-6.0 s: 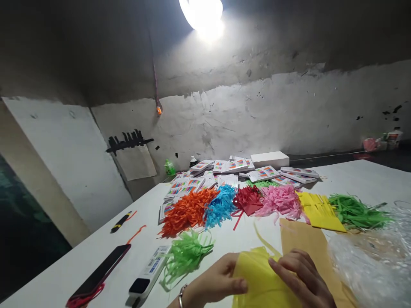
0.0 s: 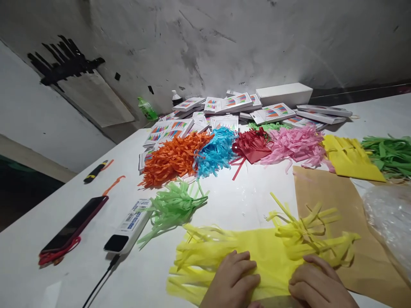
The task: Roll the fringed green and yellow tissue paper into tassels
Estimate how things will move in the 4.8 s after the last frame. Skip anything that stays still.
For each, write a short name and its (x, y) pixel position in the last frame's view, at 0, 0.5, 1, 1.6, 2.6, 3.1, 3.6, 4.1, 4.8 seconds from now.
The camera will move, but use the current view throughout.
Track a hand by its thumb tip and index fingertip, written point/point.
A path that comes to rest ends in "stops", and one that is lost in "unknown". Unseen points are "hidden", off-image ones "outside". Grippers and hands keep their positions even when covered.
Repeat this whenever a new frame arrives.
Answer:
yellow fringed tissue tassel sheet: (265, 261) (269, 263) (260, 251) (255, 247) (258, 250) (254, 248) stops
left hand: outside/(257, 282) (257, 295)/(261, 286) (240, 248)/(237, 261) (237, 240)/(236, 251) (244, 262)/(244, 269) (240, 251)/(239, 259) (246, 257)/(251, 264) (240, 256)/(240, 262) (250, 255)/(252, 266)

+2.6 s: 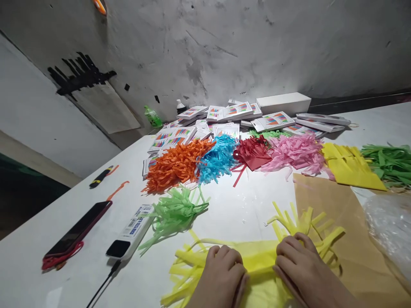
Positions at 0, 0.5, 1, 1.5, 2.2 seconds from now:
left hand: (245, 271)/(244, 278) (241, 259)/(240, 268) (246, 265)/(251, 273) (240, 265)/(241, 271) (251, 264)/(252, 275)
right hand: (276, 259)/(281, 275) (276, 257)/(268, 267) (274, 270)/(272, 284) (281, 254)/(280, 267) (271, 265)/(269, 280)

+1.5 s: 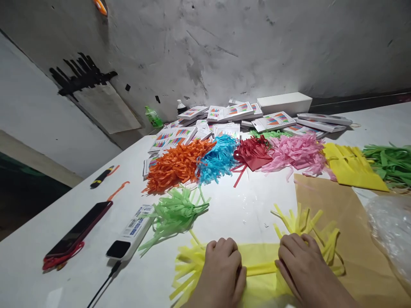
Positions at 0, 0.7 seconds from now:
left hand: (240, 267)/(241, 273) (251, 266)/(253, 277)
right hand: (282, 255)/(281, 268) (272, 266)/(269, 282)

